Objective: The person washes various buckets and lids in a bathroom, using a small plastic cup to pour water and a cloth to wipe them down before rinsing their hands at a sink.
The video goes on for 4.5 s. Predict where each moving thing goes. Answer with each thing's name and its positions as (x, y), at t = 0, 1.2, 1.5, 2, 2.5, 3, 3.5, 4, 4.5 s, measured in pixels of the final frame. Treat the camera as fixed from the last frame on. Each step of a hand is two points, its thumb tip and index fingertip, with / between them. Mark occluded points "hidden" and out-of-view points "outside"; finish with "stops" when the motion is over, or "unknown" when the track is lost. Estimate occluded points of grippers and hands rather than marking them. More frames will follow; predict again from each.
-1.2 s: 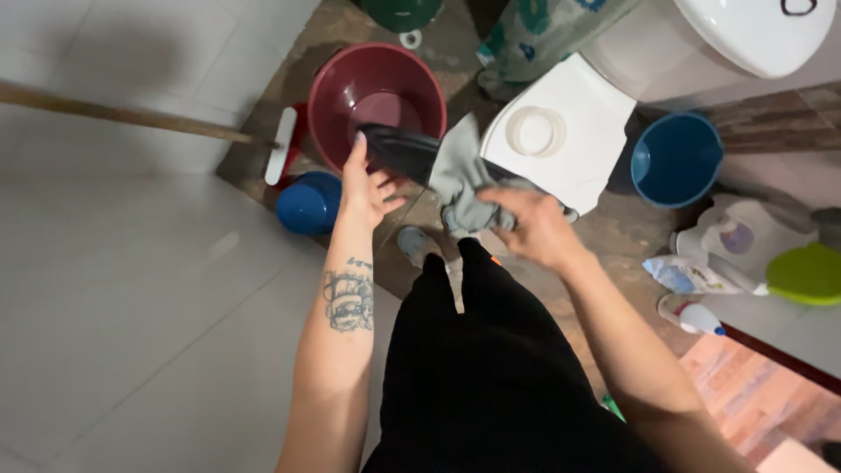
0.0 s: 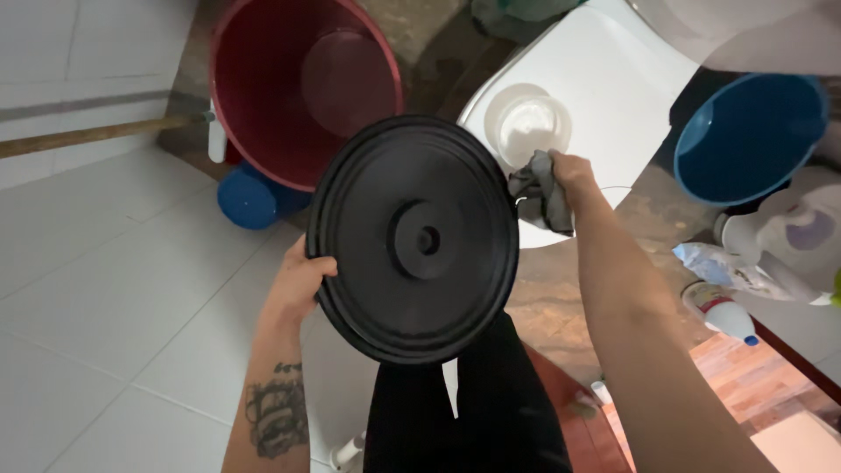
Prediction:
black round lid: (415, 239) (549, 128) (540, 132) (545, 120) stops
gray cloth: (540, 192) (480, 112) outside (409, 57) (346, 153) (230, 126) (281, 47) (329, 36) (383, 24)
translucent plastic cup: (527, 126) (470, 9) hidden hidden hidden hidden hidden hidden hidden
left hand: (332, 267)/(337, 230) (472, 163)/(451, 140) (462, 164)/(439, 142) (394, 193)/(380, 176) (343, 198)/(338, 193) (289, 154)/(285, 153) (271, 143)/(265, 138) (273, 145)/(252, 128) (271, 145)/(250, 128)
right hand: (554, 154)/(552, 168) (497, 45)/(486, 60) outside (411, 1)/(408, 16) (351, 157)/(348, 135) (262, 154)/(228, 134) (287, 44)/(278, 38) unknown

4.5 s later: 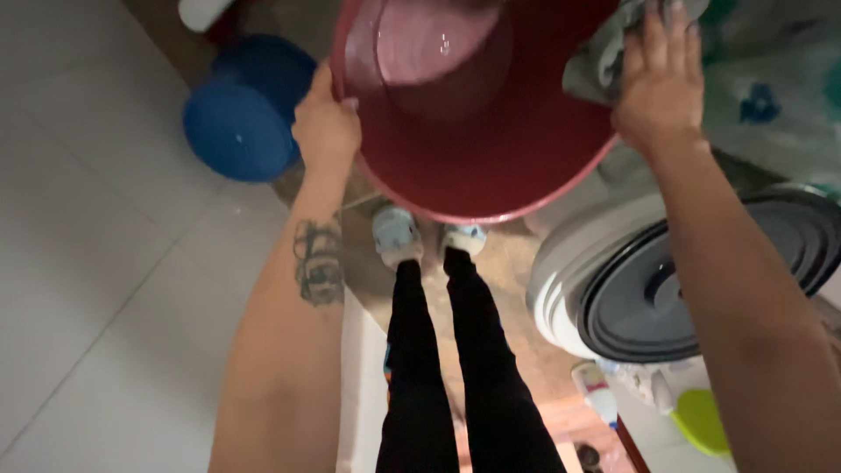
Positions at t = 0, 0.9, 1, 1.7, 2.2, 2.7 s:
gray cloth: (611, 55) (473, 191) (527, 183) (597, 154) (599, 101) (610, 90)
large red bucket: (484, 81) (493, 95) (495, 97) (493, 95) (453, 87) (534, 84)
left hand: (351, 103)/(332, 57) (353, 98)/(323, 52) (354, 97)/(323, 52) (472, 194)/(449, 134) (489, 202)/(491, 169) (542, 204)/(534, 148)
right hand: (631, 91)/(634, 32) (470, 246)/(437, 221) (514, 243)/(489, 219) (578, 155)/(611, 142) (577, 111)/(594, 89) (587, 87)/(615, 54)

